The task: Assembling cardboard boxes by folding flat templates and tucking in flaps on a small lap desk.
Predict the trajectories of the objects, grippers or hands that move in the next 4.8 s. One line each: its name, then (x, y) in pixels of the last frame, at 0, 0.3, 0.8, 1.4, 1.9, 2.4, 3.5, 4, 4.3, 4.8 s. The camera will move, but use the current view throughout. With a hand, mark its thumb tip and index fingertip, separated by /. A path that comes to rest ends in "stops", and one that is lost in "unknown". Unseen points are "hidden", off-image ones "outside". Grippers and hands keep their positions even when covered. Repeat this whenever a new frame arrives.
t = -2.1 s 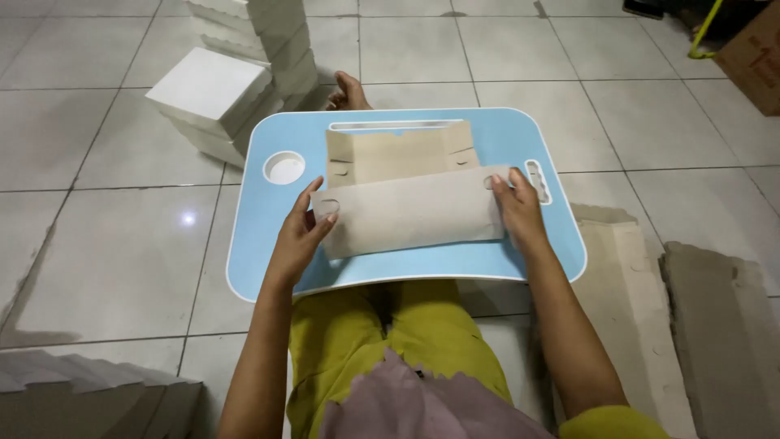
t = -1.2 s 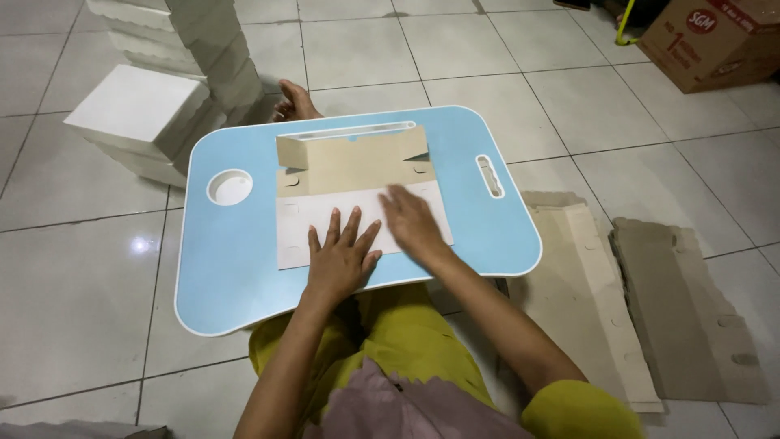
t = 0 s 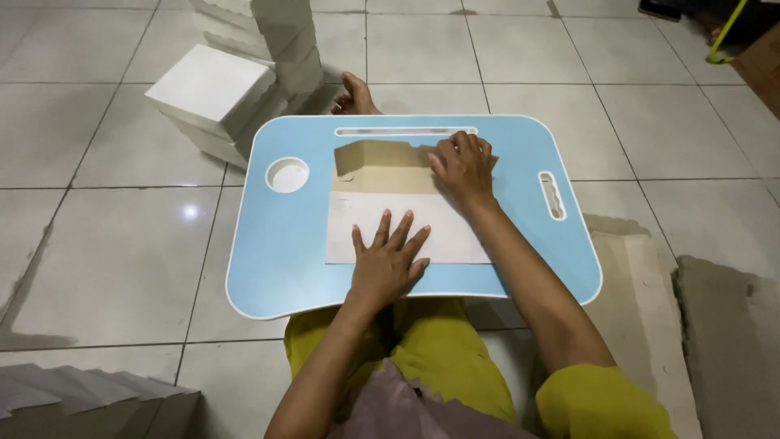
left hand: (426, 258)/(427, 230) (395, 205)/(392, 189) (333, 174)/(334, 174) (391, 197)/(385, 173) (376, 194)/(371, 172) (376, 196)/(372, 172) (371, 194)/(360, 169) (383, 199)/(376, 168) (435, 212)/(434, 185) (371, 204)/(362, 179)
right hand: (428, 157)/(440, 152) (435, 170)/(440, 167) (421, 182)/(441, 188) (422, 187)/(428, 179) (379, 186)/(382, 172) (458, 177)/(463, 165) (380, 201)/(380, 178) (449, 180)/(465, 160) (447, 180)/(462, 160) (407, 201)/(409, 175)

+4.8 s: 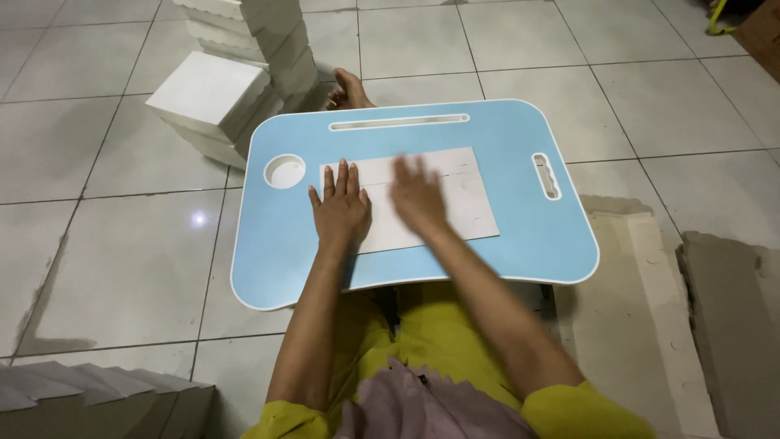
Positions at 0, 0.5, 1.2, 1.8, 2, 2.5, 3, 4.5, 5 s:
left hand: (360, 193)/(351, 169) (360, 191)/(352, 167) (382, 215)/(375, 188) (370, 218)/(361, 192) (369, 217)/(360, 191) (371, 218)/(359, 192) (368, 217)/(357, 192) (371, 216)/(353, 184) (374, 213)/(361, 187)
right hand: (395, 187)/(396, 162) (430, 177)/(446, 157) (436, 175)/(452, 156) (393, 201)/(391, 179) (439, 191)/(447, 166) (389, 219)/(389, 190) (433, 210)/(432, 185) (416, 167)/(438, 168) (422, 226)/(423, 174)

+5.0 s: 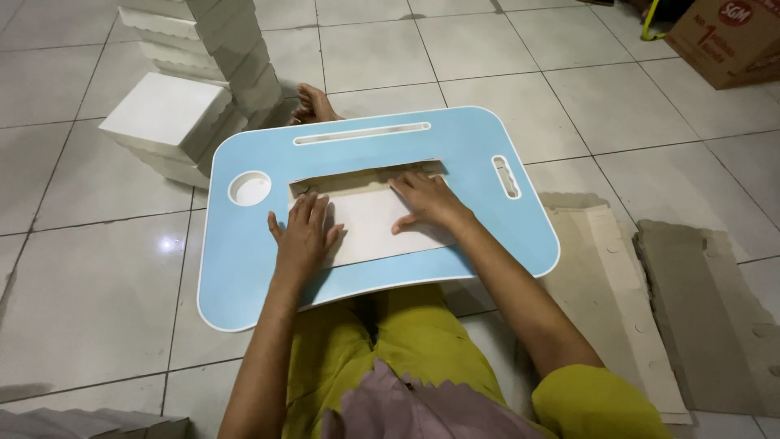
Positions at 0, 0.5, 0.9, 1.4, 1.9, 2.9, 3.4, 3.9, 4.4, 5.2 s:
white and brown cardboard box template: (372, 215) (374, 220) (366, 180) (374, 216) (372, 215) (377, 225) (378, 225) (375, 214) (375, 210) (370, 209)
left hand: (342, 223)/(327, 199) (335, 238)/(327, 190) (315, 214)/(317, 225) (381, 306)/(367, 275) (325, 296)/(298, 270) (298, 338)/(309, 318) (310, 314)/(307, 286) (370, 329)/(387, 286) (383, 326)/(413, 278) (399, 324)/(415, 281)
right hand: (390, 233)/(388, 182) (402, 206)/(392, 190) (409, 195)/(413, 201) (394, 297)/(393, 274) (447, 274)/(454, 249) (479, 280)/(476, 283) (449, 310)/(452, 269) (443, 299)/(428, 284) (500, 234)/(500, 216) (404, 246)/(407, 219)

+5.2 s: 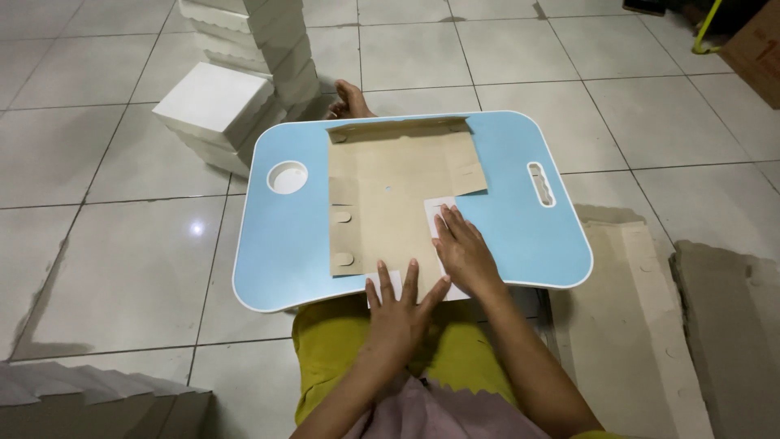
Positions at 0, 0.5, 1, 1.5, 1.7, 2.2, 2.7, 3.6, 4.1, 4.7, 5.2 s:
left hand: (425, 320)/(446, 279) (308, 276)/(313, 232) (409, 252)/(405, 220) (438, 259)/(434, 233) (438, 260)/(434, 234) (424, 256)/(423, 229) (320, 230)/(325, 194) (395, 221)/(381, 197) (398, 225)/(384, 201) (337, 148)/(332, 140) (372, 157)/(378, 157)
right hand: (435, 243)/(440, 218) (437, 242)/(438, 219) (437, 242)/(439, 219) (490, 210)/(488, 190) (482, 198)/(491, 170) (415, 209)/(428, 187) (415, 211)/(427, 188) (488, 156)/(486, 148) (427, 157)/(429, 143) (418, 154)/(427, 138) (419, 153)/(424, 139)

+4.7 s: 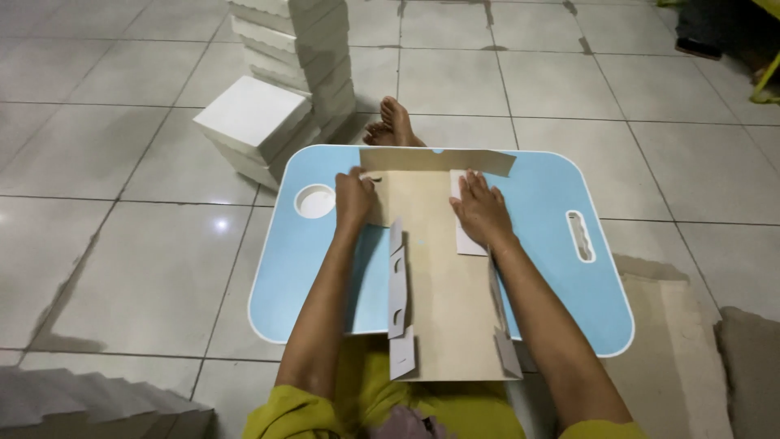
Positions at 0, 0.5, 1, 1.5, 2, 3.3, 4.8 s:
white and brown cardboard box template: (436, 254) (440, 255) (448, 254) (442, 256) (439, 257) (448, 273) (437, 270)
left hand: (368, 181)/(363, 171) (403, 193)/(409, 194) (402, 195)/(406, 178) (420, 195)/(398, 168) (416, 192)/(397, 168) (401, 384)/(401, 376) (492, 390)/(490, 378)
right hand: (452, 197)/(463, 179) (453, 195)/(460, 179) (486, 171)/(504, 138) (443, 183)/(455, 166) (446, 174)/(456, 160) (508, 388)/(507, 368) (486, 346)/(490, 351)

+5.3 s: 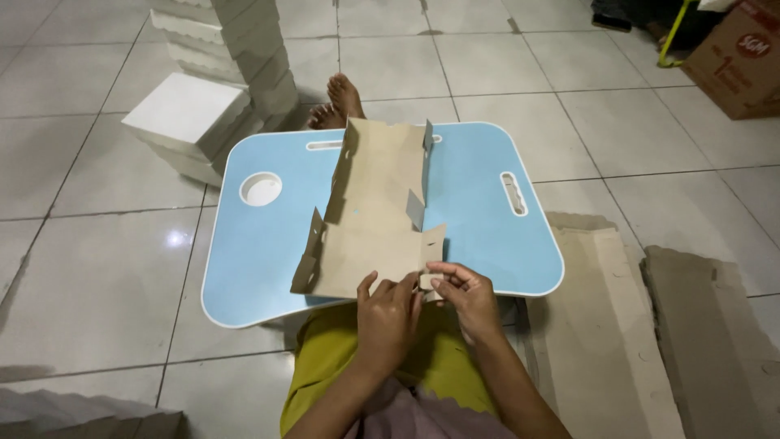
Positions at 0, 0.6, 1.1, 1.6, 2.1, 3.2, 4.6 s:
left hand: (418, 296)/(416, 273) (409, 302)/(410, 284) (370, 287)/(383, 274) (350, 283)/(339, 262) (363, 293)/(357, 270) (379, 293)/(356, 272) (369, 294)/(358, 288)
right hand: (433, 285)/(429, 268) (428, 276)/(437, 260) (442, 272)/(436, 261) (389, 298)/(389, 280) (387, 298)/(384, 285) (393, 298)/(387, 282) (373, 305)/(370, 292)

